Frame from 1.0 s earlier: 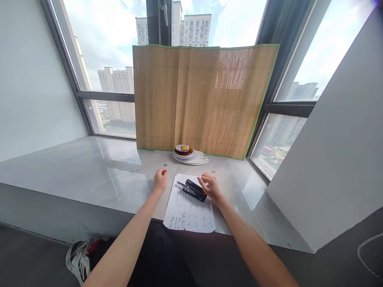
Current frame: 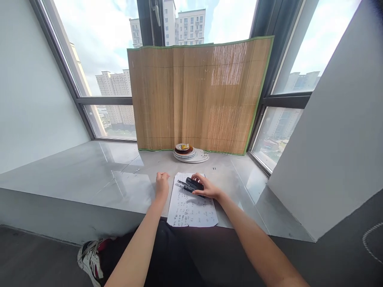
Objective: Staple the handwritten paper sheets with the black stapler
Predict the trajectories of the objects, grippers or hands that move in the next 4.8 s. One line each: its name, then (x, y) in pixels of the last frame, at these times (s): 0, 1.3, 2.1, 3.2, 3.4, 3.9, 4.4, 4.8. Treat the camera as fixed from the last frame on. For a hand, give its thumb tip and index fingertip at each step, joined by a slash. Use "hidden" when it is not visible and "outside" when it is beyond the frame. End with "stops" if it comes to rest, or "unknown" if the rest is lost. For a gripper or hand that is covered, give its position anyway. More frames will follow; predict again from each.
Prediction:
black stapler: (193, 187) (195, 186) (194, 185) (209, 170) (208, 169) (202, 169) stops
right hand: (193, 192)/(192, 181) (193, 190)/(192, 182) (193, 188)/(191, 181) (212, 174)/(207, 169) (212, 173)/(206, 169) (210, 174)/(202, 168) (211, 174)/(201, 169) (210, 175)/(201, 171)

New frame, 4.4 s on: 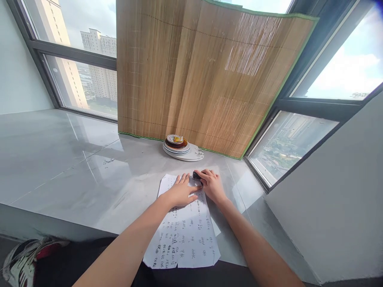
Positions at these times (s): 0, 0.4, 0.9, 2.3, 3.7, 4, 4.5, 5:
black stapler: (198, 177) (198, 177) (209, 175) (189, 207) (189, 207) (182, 204) (187, 222) (186, 211)
handwritten paper sheets: (183, 222) (183, 222) (182, 218) (180, 236) stops
left hand: (198, 197)/(202, 189) (198, 198)/(201, 191) (198, 196)/(200, 186) (179, 191)/(179, 203) (157, 190)/(165, 186) (157, 191)/(163, 184) (156, 192)/(163, 187) (148, 177)/(153, 173)
right hand: (205, 179)/(194, 171) (204, 181)/(193, 173) (211, 179)/(207, 165) (194, 175)/(191, 171) (187, 170)/(184, 170) (181, 191)/(180, 184) (192, 187)/(192, 191) (197, 188)/(204, 197)

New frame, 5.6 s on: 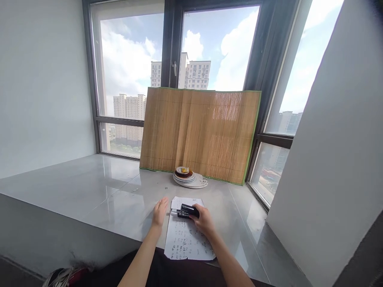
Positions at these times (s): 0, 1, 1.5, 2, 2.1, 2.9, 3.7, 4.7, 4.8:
black stapler: (188, 212) (195, 207) (189, 211) (194, 211) stops
pair of short staple strips: hidden (171, 209) (172, 206) (178, 206) (200, 192) (214, 195) stops
left hand: (163, 199)/(167, 195) (164, 203)/(171, 197) (165, 199)/(176, 194) (171, 198)/(182, 197) (166, 198)/(174, 197) (166, 195)/(167, 197) (164, 200)/(170, 198) (162, 202)/(168, 201) (162, 202)/(168, 201)
right hand: (191, 215)/(190, 210) (197, 209)/(198, 205) (189, 209)/(186, 203) (183, 205)/(181, 208) (200, 193)/(198, 195) (218, 207)/(218, 210) stops

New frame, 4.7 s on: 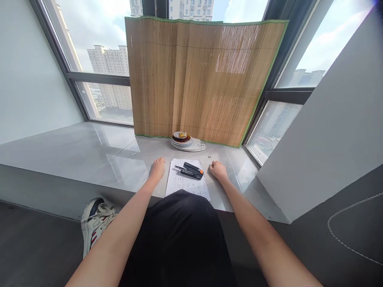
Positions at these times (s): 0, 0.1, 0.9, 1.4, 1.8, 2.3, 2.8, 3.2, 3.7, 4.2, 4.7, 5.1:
black stapler: (191, 171) (191, 171) (191, 171) (191, 171) (191, 171) (191, 169) (191, 168) (190, 168) (191, 167) (190, 170) (186, 171) (211, 164)
left hand: (160, 165)/(166, 164) (160, 165)/(165, 163) (173, 163)/(176, 164) (175, 162)/(178, 158) (176, 149)/(177, 150) (183, 164)/(183, 159) (185, 170)/(186, 167) (184, 171)/(183, 169) (177, 169)/(177, 167) (178, 171)/(178, 168) (176, 171)/(177, 168) (175, 169)/(177, 169)
right hand: (213, 166)/(211, 168) (212, 166)/(211, 168) (212, 164)/(211, 167) (211, 164)/(211, 167) (209, 157)/(209, 162) (194, 171)/(192, 169) (195, 170)/(193, 168) (194, 170)/(193, 168) (195, 169)/(193, 165) (194, 170)/(193, 168) (188, 175)/(184, 169) (214, 165)/(208, 159)

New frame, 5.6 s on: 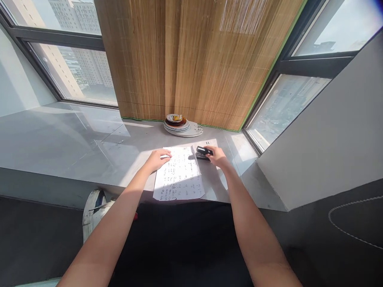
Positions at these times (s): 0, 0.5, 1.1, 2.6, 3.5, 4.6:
black stapler: (203, 153) (204, 159) (199, 158) (199, 150) (197, 150) (195, 150)
handwritten paper sheets: (179, 174) (178, 174) (177, 175) (178, 185) (181, 185) (182, 185)
left hand: (171, 159)/(173, 158) (174, 162)/(176, 161) (173, 161)/(176, 163) (176, 169)/(179, 170) (176, 167)/(179, 164) (176, 166)/(185, 155)
right hand: (208, 155)/(203, 149) (203, 158)/(201, 156) (196, 162)/(194, 162) (194, 154)/(193, 149) (195, 148)/(193, 150) (193, 149)/(192, 150)

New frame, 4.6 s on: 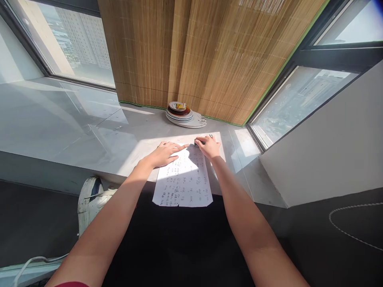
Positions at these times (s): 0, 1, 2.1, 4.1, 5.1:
black stapler: (198, 142) (202, 136) (203, 148) (179, 148) (179, 151)
handwritten paper sheets: (183, 176) (183, 174) (203, 164) (180, 170) (182, 171)
left hand: (178, 157)/(188, 146) (170, 149)/(177, 150) (120, 148)/(121, 143) (169, 160)/(171, 151) (169, 160)/(167, 148)
right hand: (197, 140)/(195, 141) (203, 140)/(202, 137) (205, 138)/(203, 137) (179, 145)/(183, 142) (192, 149)/(191, 156)

